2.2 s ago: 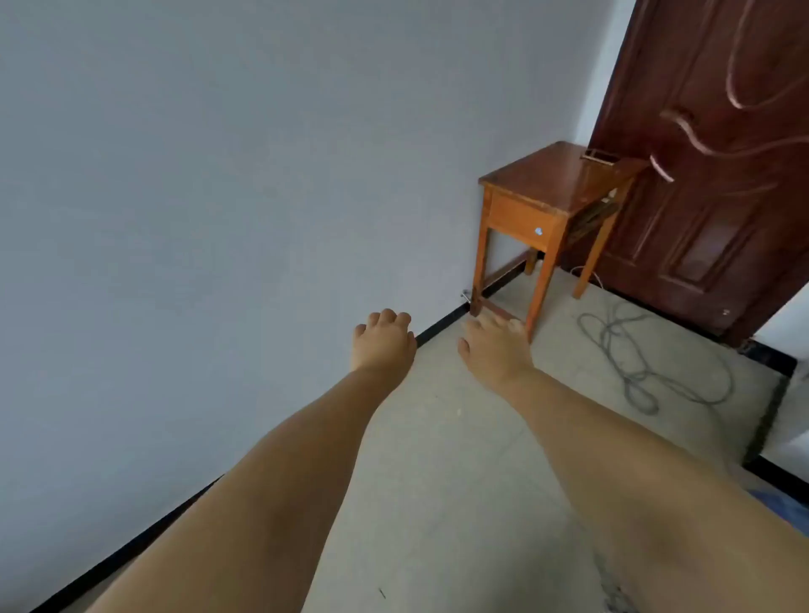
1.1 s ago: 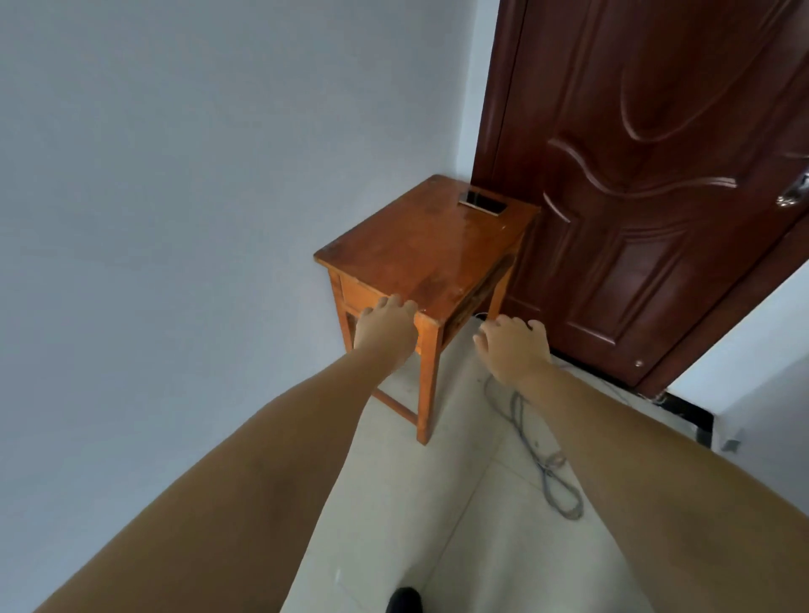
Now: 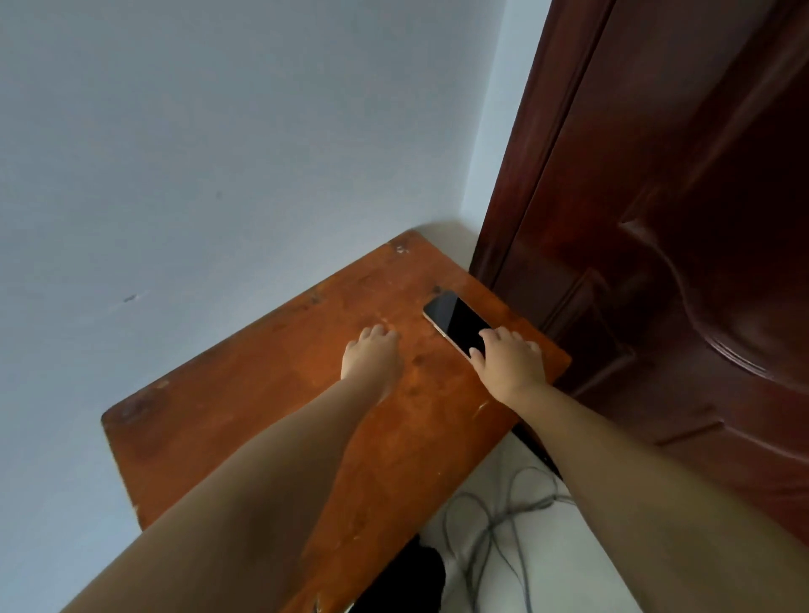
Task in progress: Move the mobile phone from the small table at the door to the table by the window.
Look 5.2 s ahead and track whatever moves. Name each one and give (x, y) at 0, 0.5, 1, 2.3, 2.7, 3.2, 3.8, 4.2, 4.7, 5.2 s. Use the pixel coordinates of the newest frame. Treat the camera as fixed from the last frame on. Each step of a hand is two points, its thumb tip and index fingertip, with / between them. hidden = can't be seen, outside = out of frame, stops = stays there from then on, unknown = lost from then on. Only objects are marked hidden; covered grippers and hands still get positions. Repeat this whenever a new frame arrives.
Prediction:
black mobile phone: (458, 322) (457, 321) (458, 298) hidden hidden hidden hidden hidden hidden hidden
left hand: (396, 350)/(398, 329) (416, 334)/(397, 311) (413, 329)/(397, 303) unknown
right hand: (473, 343)/(481, 331) (449, 347)/(487, 312) (453, 322)/(484, 295) unknown

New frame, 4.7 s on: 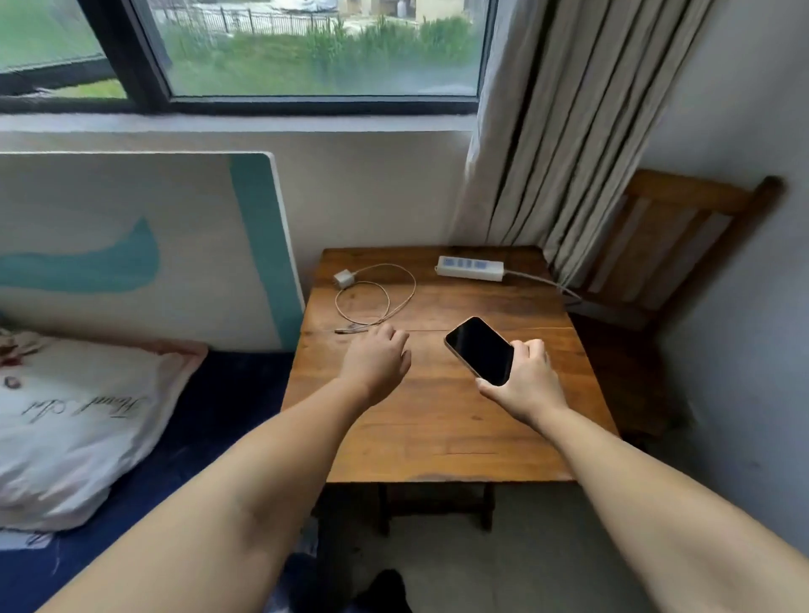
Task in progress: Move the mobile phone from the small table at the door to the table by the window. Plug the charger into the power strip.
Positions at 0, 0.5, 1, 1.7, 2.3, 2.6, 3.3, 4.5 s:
black mobile phone: (482, 351) (502, 302) (490, 313) (494, 327) stops
white charger plug: (344, 278) (344, 278) (344, 278) (344, 278) (344, 280) (373, 258) (476, 254) hidden
white charging cable: (375, 298) (375, 298) (375, 298) (375, 298) (375, 298) (372, 303) (449, 304) (450, 302)
left hand: (407, 347)/(401, 336) (444, 314)/(438, 312) (446, 326)/(441, 313) (418, 318)/(415, 305) (349, 332)/(348, 332) (356, 295)/(360, 294) (427, 276)/(432, 270) (428, 287)/(432, 286)
right hand: (476, 379)/(508, 354) (495, 322)/(521, 313) (485, 333)/(508, 320) (447, 280)/(461, 271) (350, 284)/(344, 271) (370, 264)/(378, 257) (478, 260)/(476, 253) (468, 260)/(470, 258)

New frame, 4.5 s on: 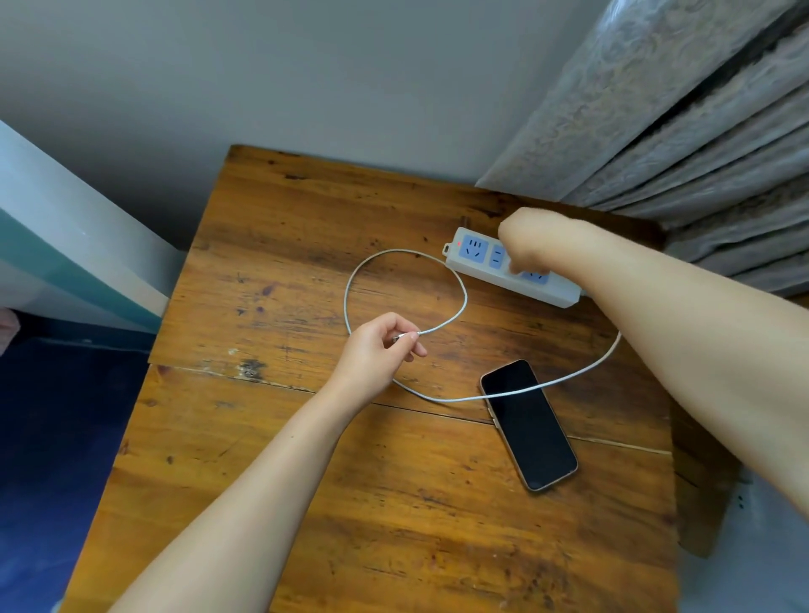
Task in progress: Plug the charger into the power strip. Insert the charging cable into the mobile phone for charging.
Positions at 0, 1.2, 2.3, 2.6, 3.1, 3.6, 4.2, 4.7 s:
black mobile phone: (528, 425) (527, 425) (325, 342) (324, 344) (337, 337) (347, 321) (364, 351) (370, 352)
white charging cable: (455, 341) (531, 336) (517, 401) (516, 405) (515, 409) (515, 409) (538, 406) (539, 405)
left hand: (413, 332)/(420, 338) (494, 451)/(493, 419) (325, 344)/(333, 328) (321, 347)/(328, 330) (333, 344)/(340, 323) (344, 335)/(347, 308) (363, 359)/(372, 330) (289, 309)/(350, 302)
right hand: (517, 263)/(521, 253) (554, 408)/(552, 409) (372, 401)/(360, 420) (371, 408)/(346, 414) (383, 405)/(367, 436) (383, 397)/(366, 425) (407, 362)/(375, 357) (412, 365)/(384, 358)

